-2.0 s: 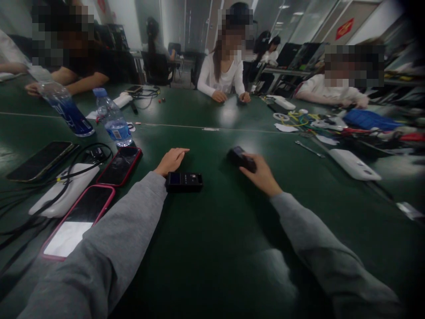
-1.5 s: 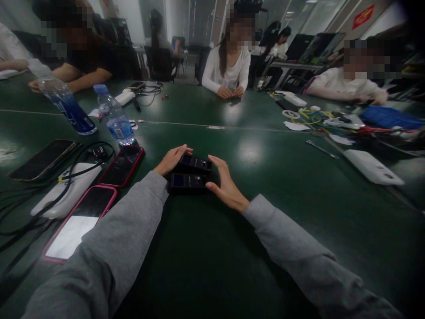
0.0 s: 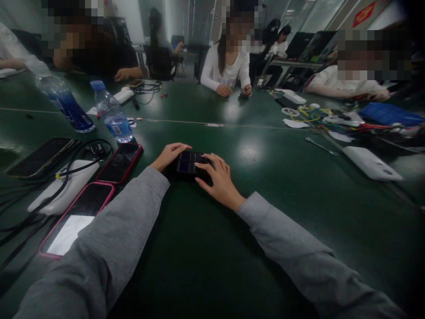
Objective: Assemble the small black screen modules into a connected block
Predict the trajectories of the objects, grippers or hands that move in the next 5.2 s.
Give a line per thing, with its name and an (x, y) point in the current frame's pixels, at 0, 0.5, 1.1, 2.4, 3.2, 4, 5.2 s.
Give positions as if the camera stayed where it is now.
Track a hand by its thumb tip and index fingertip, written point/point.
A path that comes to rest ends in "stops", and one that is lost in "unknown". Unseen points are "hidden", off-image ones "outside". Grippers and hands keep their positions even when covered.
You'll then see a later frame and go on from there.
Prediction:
black module casing: (191, 169) (194, 171) (195, 171) (206, 160) (197, 162) (191, 162) (189, 162)
black module casing: (194, 159) (197, 160) (199, 161) (211, 146) (209, 148) (208, 149) (208, 157)
left hand: (187, 146)/(190, 148) (189, 148)/(191, 151) (187, 143)/(191, 147) (193, 155)/(194, 153) (190, 148)/(192, 149) stops
right hand: (198, 180)/(196, 166) (196, 182)/(206, 153) (198, 182)/(206, 161) (215, 161)/(215, 154) (213, 163)/(206, 155) (209, 166)/(203, 156) (211, 167)/(208, 170)

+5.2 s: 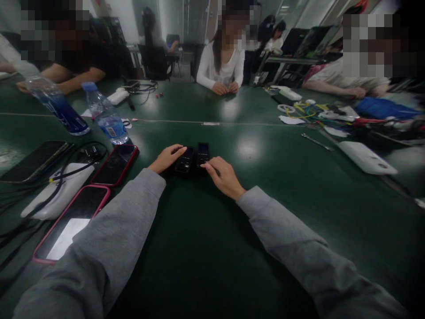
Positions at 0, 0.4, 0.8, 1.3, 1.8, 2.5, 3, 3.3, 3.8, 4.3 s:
black module casing: (186, 161) (189, 161) (190, 161) (190, 161) (190, 161) (190, 161) (197, 156) stops
black module casing: (203, 156) (202, 158) (203, 159) (202, 159) (202, 160) (204, 161) (212, 156) stops
left hand: (186, 148)/(186, 150) (186, 148)/(184, 152) (186, 148)/(184, 152) (186, 148)/(184, 152) (187, 147)/(185, 152) (185, 165)/(183, 137) (193, 172)/(195, 141) (195, 170)/(194, 139) unknown
right hand: (206, 166)/(203, 169) (204, 168)/(207, 173) (205, 169)/(208, 174) (205, 170)/(207, 175) (209, 163)/(205, 153) (197, 181)/(208, 145) (206, 176)/(210, 141) (211, 169)/(212, 136) stops

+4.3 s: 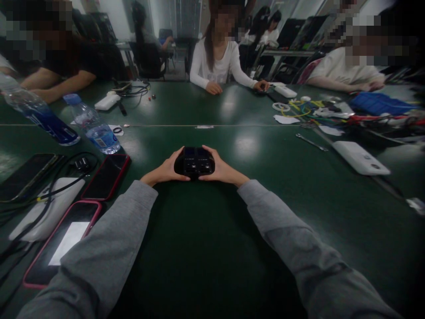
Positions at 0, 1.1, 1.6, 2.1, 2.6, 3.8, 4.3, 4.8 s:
black module casing: (205, 162) (227, 160) (229, 161) (212, 162) (207, 161) (210, 162) (219, 149) (224, 159)
right hand: (202, 181)/(202, 145) (227, 177)/(227, 143) (227, 176)/(228, 143) (213, 181)/(211, 145) (204, 180)/(204, 145) (207, 180)/(207, 145) (216, 167)/(218, 130) (224, 175)/(221, 143)

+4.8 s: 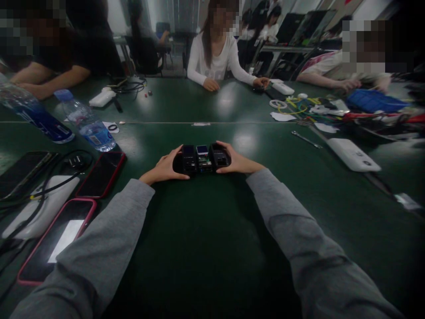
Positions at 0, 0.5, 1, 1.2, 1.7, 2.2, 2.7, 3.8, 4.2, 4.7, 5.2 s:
black module casing: (189, 159) (189, 160) (189, 159) (189, 159) (189, 160) (163, 149) (170, 165) (163, 182) stops
left hand: (187, 177)/(183, 145) (187, 177)/(183, 144) (187, 178)/(180, 141) (188, 178)/(183, 142) (189, 179)/(190, 148) (166, 165)/(158, 136) (169, 177)/(167, 147) (183, 185)/(189, 186) (183, 184)/(186, 185) (180, 182)/(184, 184) (181, 181)/(184, 184)
right hand: (220, 173)/(217, 141) (221, 174)/(217, 141) (237, 145)/(232, 140) (235, 152)/(231, 153) (236, 153)/(230, 156) (237, 153)/(229, 155) (233, 165)/(226, 164) (204, 186)/(196, 184) (202, 185)/(194, 182) (201, 186)/(191, 179) (200, 188)/(191, 181)

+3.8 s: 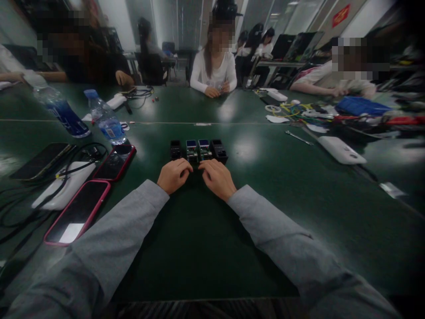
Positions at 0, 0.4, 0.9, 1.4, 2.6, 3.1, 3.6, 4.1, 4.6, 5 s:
left hand: (187, 169)/(192, 171) (187, 171)/(190, 172) (184, 168)/(188, 171) (185, 168)/(188, 171) (187, 170)/(190, 172) (187, 170)/(190, 172) (187, 170)/(190, 172) (187, 166)/(191, 168) (191, 164)/(193, 153) (192, 163)/(196, 155)
right hand: (205, 171)/(198, 170) (204, 171)/(197, 168) (203, 172)/(194, 166) (202, 173)/(194, 167) (208, 168)/(202, 161) (217, 163)/(218, 151) (217, 163)/(217, 153) (214, 163)/(212, 152) (206, 162)/(204, 153) (206, 162)/(204, 154)

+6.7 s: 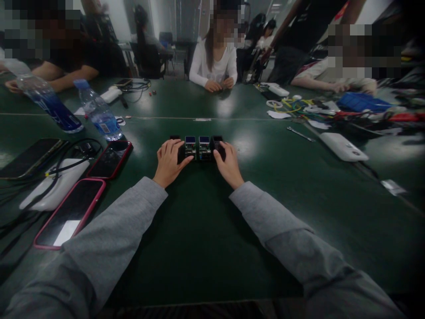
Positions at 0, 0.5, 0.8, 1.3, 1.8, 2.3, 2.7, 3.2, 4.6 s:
left hand: (192, 157)/(184, 142) (188, 159)/(185, 164) (196, 179)/(196, 182) (196, 185)/(202, 183) (198, 189)/(205, 184) (196, 185)/(204, 184) (195, 186)/(204, 186) (202, 186)/(198, 193) (201, 186)/(198, 192)
right hand: (216, 151)/(220, 142) (221, 150)/(226, 142) (202, 172)/(197, 162) (181, 193)/(178, 185) (181, 192)/(178, 183) (181, 192)/(178, 184) (182, 191)/(178, 183) (222, 151)/(223, 140) (223, 148)/(229, 143)

